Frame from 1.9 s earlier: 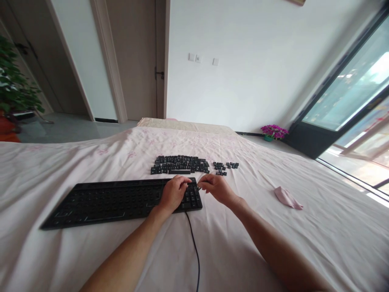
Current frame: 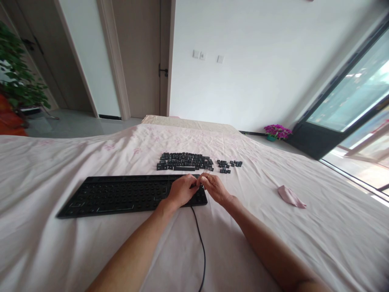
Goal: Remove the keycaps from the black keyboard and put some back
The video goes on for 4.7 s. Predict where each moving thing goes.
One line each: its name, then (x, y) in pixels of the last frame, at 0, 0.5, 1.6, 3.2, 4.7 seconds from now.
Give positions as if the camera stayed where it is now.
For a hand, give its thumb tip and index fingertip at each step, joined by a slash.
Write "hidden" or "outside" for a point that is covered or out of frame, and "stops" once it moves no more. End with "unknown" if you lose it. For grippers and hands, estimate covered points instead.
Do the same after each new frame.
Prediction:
thin metal keycap puller: (201, 181) (199, 181) (205, 181) (253, 170) (184, 181)
long black keycap: hidden hidden (200, 177) (249, 165) (245, 167)
left hand: (198, 186)/(198, 187) (200, 184)/(200, 184) (197, 180)/(199, 177) (198, 177)/(199, 176) (178, 182)/(184, 181)
right hand: (200, 177)/(199, 186) (198, 180)/(197, 188) (202, 184)/(202, 183) (252, 156)/(243, 163) (187, 179)/(185, 187)

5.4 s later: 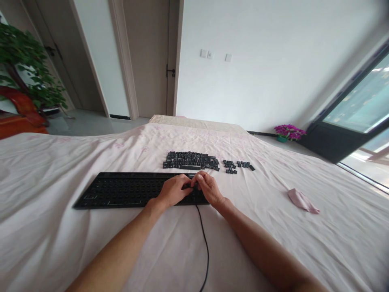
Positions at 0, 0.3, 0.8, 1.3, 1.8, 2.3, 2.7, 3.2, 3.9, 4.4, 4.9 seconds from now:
thin metal keycap puller: (196, 179) (196, 186) (195, 182) (203, 176) (199, 170) (244, 166) hidden hidden (207, 181) (196, 182) (207, 176)
small black keycap: hidden hidden hidden hidden (190, 182) (235, 168) (244, 168) (247, 166) hidden hidden hidden
left hand: (191, 189)/(193, 187) (195, 191)/(193, 190) (194, 186)/(195, 184) (190, 186)/(194, 182) (188, 184)/(191, 167) (191, 184)/(195, 178) (192, 183)/(195, 182) (192, 183)/(196, 182) (191, 183)/(196, 182) (191, 184)/(195, 184) (198, 190)/(196, 189)
right hand: (197, 175)/(193, 184) (198, 180)/(194, 189) (201, 182)/(192, 185) (208, 166)/(202, 172) (192, 185)/(192, 182) (234, 168)/(234, 168) (245, 169)/(245, 168) (247, 164)/(246, 167) (208, 178)/(205, 180) (197, 183)/(194, 185) (200, 179)/(198, 184)

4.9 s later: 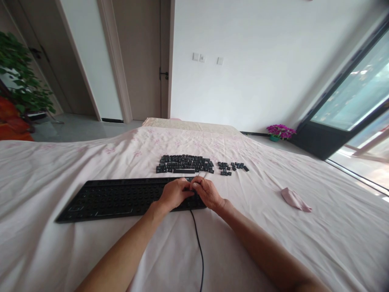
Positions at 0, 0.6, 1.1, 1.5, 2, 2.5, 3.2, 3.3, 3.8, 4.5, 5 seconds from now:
thin metal keycap puller: (201, 179) (198, 187) (190, 183) (229, 169) hidden hidden (208, 183) (202, 186) (194, 188) (209, 184) (197, 177)
small black keycap: hidden hidden (189, 185) (224, 169) (242, 168) (243, 167) hidden hidden hidden hidden hidden
left hand: (192, 194)/(190, 193) (193, 189)/(193, 190) (190, 186)/(188, 172) (190, 186)/(190, 173) (190, 187)/(193, 182) (190, 187)/(193, 184) (189, 190)/(195, 186) (189, 190)/(195, 186) (192, 193)/(196, 191) (199, 188)/(199, 190) (195, 187)/(194, 177)
right hand: (193, 183)/(191, 189) (196, 186)/(192, 189) (192, 185)/(190, 185) (225, 170)/(224, 170) (243, 169)/(241, 168) (244, 165)/(242, 168) (204, 186)/(203, 186) (202, 187)/(200, 188) (195, 188)/(195, 189) (202, 184)/(199, 189) (202, 180)/(198, 180)

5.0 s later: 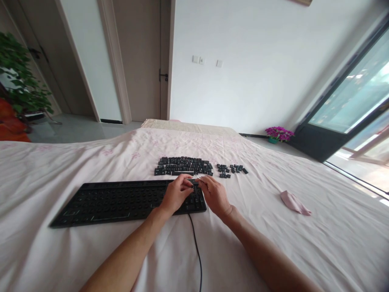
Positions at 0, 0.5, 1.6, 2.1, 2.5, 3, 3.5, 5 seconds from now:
thin metal keycap puller: (196, 180) (221, 174) hidden (203, 183) (183, 193) (185, 194) hidden (187, 192)
small black keycap: (193, 183) (213, 174) (246, 170) hidden hidden hidden hidden hidden
left hand: (193, 189)/(193, 179) (193, 190)/(194, 180) (193, 187)/(193, 184) (181, 186)/(184, 184) (179, 190)/(183, 189) (181, 197)/(186, 197) (182, 199)/(182, 201) (183, 196)/(184, 184)
right hand: (201, 183)/(197, 183) (216, 176)/(214, 175) (246, 166)/(241, 171) (206, 181)/(200, 180) (188, 193)/(183, 196) (188, 194)/(185, 198) (182, 196)/(178, 199) (187, 192)/(185, 192)

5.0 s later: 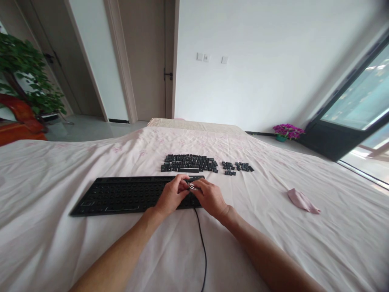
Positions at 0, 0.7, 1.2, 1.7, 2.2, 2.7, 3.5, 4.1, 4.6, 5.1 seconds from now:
thin metal keycap puller: (193, 187) (228, 168) (222, 173) (215, 178) (206, 186) (193, 190) (204, 188) (202, 175) (198, 181) (203, 180)
small black keycap: (189, 187) (221, 171) (244, 172) (246, 168) hidden hidden hidden hidden hidden hidden
left hand: (189, 191)/(190, 180) (191, 191)/(192, 182) (190, 191)/(193, 186) (191, 191)/(194, 190) (189, 193)/(195, 190) (190, 197)/(194, 194) (199, 196)/(196, 196) (195, 187)/(195, 180) (193, 187)/(192, 172) (193, 189)/(193, 172)
right hand: (193, 188)/(191, 187) (224, 174)/(223, 172) (244, 173)/(244, 172) (248, 164)/(244, 169) (206, 183)/(206, 184) (195, 192)/(194, 193) (199, 187)/(198, 195) (209, 174)/(202, 177) (197, 187)/(195, 184) (202, 188)/(201, 185)

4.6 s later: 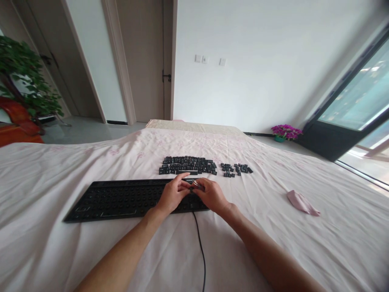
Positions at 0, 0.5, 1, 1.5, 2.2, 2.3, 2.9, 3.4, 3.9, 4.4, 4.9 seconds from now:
thin metal keycap puller: (196, 184) (201, 183) hidden hidden (234, 180) (226, 184) (204, 193) (203, 193) (215, 192) (205, 183) (203, 189)
small black keycap: (191, 187) (195, 189) (245, 174) (246, 174) hidden hidden hidden hidden hidden hidden hidden
left hand: (191, 190)/(190, 174) (191, 192)/(191, 175) (191, 191)/(194, 181) (192, 191)/(195, 186) (191, 192)/(195, 188) (191, 193)/(196, 188) (193, 196)/(198, 192) (199, 201)/(201, 198) (204, 196)/(201, 200) (198, 195)/(200, 185) (196, 192)/(196, 181)
right hand: (195, 190)/(193, 187) (200, 191)/(199, 188) (247, 175)/(246, 174) (247, 176)/(246, 173) (236, 165)/(227, 172) (226, 169)/(218, 175) (204, 189)/(202, 194) (201, 192)/(199, 198) (208, 192)/(204, 200) (208, 186)/(201, 187) (201, 191)/(202, 191)

